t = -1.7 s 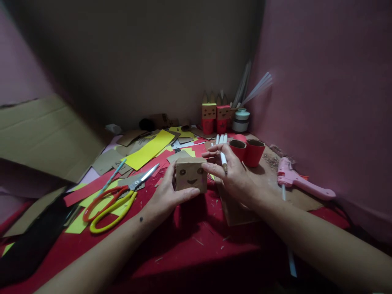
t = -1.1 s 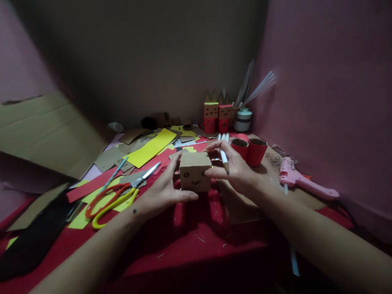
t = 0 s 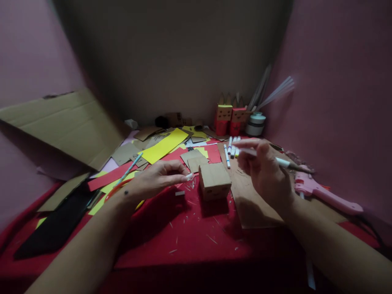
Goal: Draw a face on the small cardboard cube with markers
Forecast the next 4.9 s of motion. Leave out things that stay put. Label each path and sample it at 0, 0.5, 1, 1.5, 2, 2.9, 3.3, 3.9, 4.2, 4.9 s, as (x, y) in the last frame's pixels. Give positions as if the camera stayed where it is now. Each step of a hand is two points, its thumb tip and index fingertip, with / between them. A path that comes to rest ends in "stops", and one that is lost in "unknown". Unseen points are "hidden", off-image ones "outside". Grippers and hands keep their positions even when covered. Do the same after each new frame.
white marker with pink and brown tips: (273, 158) (243, 175) (239, 176) (239, 179) (242, 160) (219, 194) (218, 197) (252, 141) (290, 116) (261, 105)
small white marker cap: (190, 176) (199, 181) (201, 180) (206, 184) (212, 164) hidden hidden (268, 171) (285, 144) hidden
small white marker cap: (179, 194) (179, 194) (180, 193) (181, 193) (181, 193) (187, 173) (193, 185) (238, 110) (299, 82) hidden
left hand: (193, 177)/(188, 184) (200, 183)/(197, 190) (202, 183)/(200, 187) (206, 188)/(202, 192) (179, 195)/(174, 191) (188, 174)/(189, 176) (195, 184)/(194, 186) (186, 158)/(184, 164) (197, 170)/(194, 174) (192, 172)/(192, 176)
right hand: (254, 143)/(234, 148) (220, 174)/(224, 180) (217, 176)/(222, 183) (217, 180)/(224, 184) (226, 162)/(226, 161) (214, 200)/(210, 208) (206, 203)/(206, 214) (249, 134)/(237, 143) (288, 107)/(280, 114) unknown

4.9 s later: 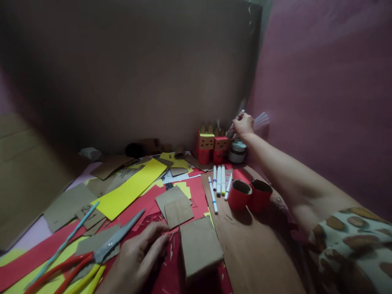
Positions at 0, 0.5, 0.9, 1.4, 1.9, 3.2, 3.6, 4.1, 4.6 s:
white marker with pink and brown tips: (244, 138) (235, 131) hidden hidden hidden hidden hidden hidden hidden
white marker with blue bands: (213, 194) (213, 194) (213, 194) (213, 194) (213, 194) (213, 189) (212, 183) (224, 211) (251, 289)
left hand: (172, 234)/(172, 237) (169, 240)/(170, 238) (173, 237)/(172, 236) (165, 231)/(165, 227) (164, 231)/(162, 227) (161, 234)/(166, 233) (160, 231)/(164, 230) (157, 234)/(157, 229) outside

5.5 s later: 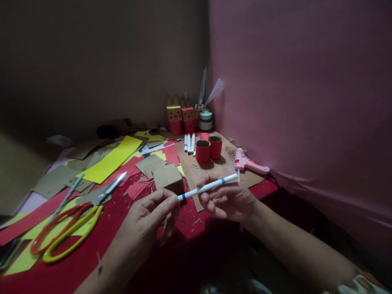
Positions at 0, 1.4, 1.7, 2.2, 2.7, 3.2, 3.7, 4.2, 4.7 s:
small cardboard cube with a face: (168, 180) (168, 180) (168, 180) (168, 180) (169, 181) (161, 167) (155, 161) (154, 166) (155, 167)
white marker with blue bands: (208, 187) (211, 213) (225, 198) (251, 171) (185, 169) (186, 150) (197, 165) (191, 179) (191, 180)
small white cap of blue marker: (180, 198) (222, 244) (207, 246) (182, 250) (146, 198) hidden hidden hidden hidden
left hand: (182, 197)/(177, 212) (196, 185)/(196, 187) (218, 225)/(222, 233) (191, 246)/(177, 280) (154, 201)/(152, 190) (168, 184)/(162, 151) (157, 170)/(156, 153) (158, 173)/(155, 161) (159, 174)/(155, 163)
right hand: (211, 197)/(199, 187) (202, 208)/(206, 220) (207, 207)/(213, 211) (232, 167)/(240, 182) (177, 194)/(174, 168) (166, 164)/(173, 150) (176, 155)/(165, 157) (166, 175)/(168, 173) (165, 176)/(167, 174)

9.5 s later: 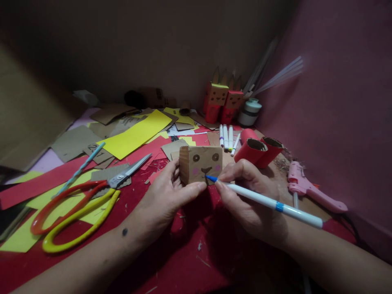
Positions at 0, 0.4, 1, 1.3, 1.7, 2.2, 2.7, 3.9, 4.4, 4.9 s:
white marker with blue bands: (263, 200) (265, 201) (267, 200) (270, 198) (275, 197) (274, 204) (278, 204) (268, 192) (271, 193) (281, 197)
left hand: (209, 180)/(200, 156) (210, 180)/(201, 156) (211, 180)/(201, 157) (211, 181)/(201, 157) (216, 184)/(200, 154) (207, 180)/(201, 158) (207, 176)/(197, 155) stops
right hand: (220, 184)/(227, 187) (220, 184)/(229, 189) (221, 183)/(229, 188) (223, 181)/(231, 187) (226, 180)/(233, 185) (225, 185)/(233, 188) (228, 183)/(235, 186) (227, 173)/(232, 174) (229, 174)/(235, 177) (235, 172)/(241, 178)

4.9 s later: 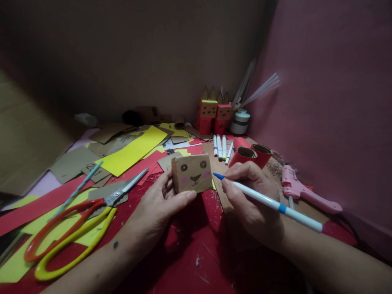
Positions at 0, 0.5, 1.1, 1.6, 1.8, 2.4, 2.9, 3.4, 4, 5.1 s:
small cardboard cube with a face: (192, 174) (196, 178) (198, 179) (198, 179) (197, 180) (198, 180) (198, 180) (198, 181) (198, 180) (192, 171)
white marker with blue bands: (268, 201) (248, 222) (243, 215) (242, 214) (242, 214) (245, 215) (243, 215) (243, 216) (267, 211) (224, 174)
left hand: (198, 187)/(189, 166) (204, 202)/(190, 168) (206, 205)/(190, 171) (206, 200)/(190, 172) (206, 202)/(191, 171) (207, 203)/(191, 172) (205, 198)/(193, 169) (207, 206)/(193, 173) (204, 198)/(192, 168) (193, 190)/(193, 161)
right hand: (225, 181)/(230, 185) (206, 207)/(207, 206) (202, 204)/(205, 202) (204, 202)/(206, 201) (202, 202)/(204, 200) (205, 203)/(208, 204) (202, 204)/(206, 204) (202, 206)/(206, 204) (221, 191)/(222, 189) (202, 194)/(207, 149)

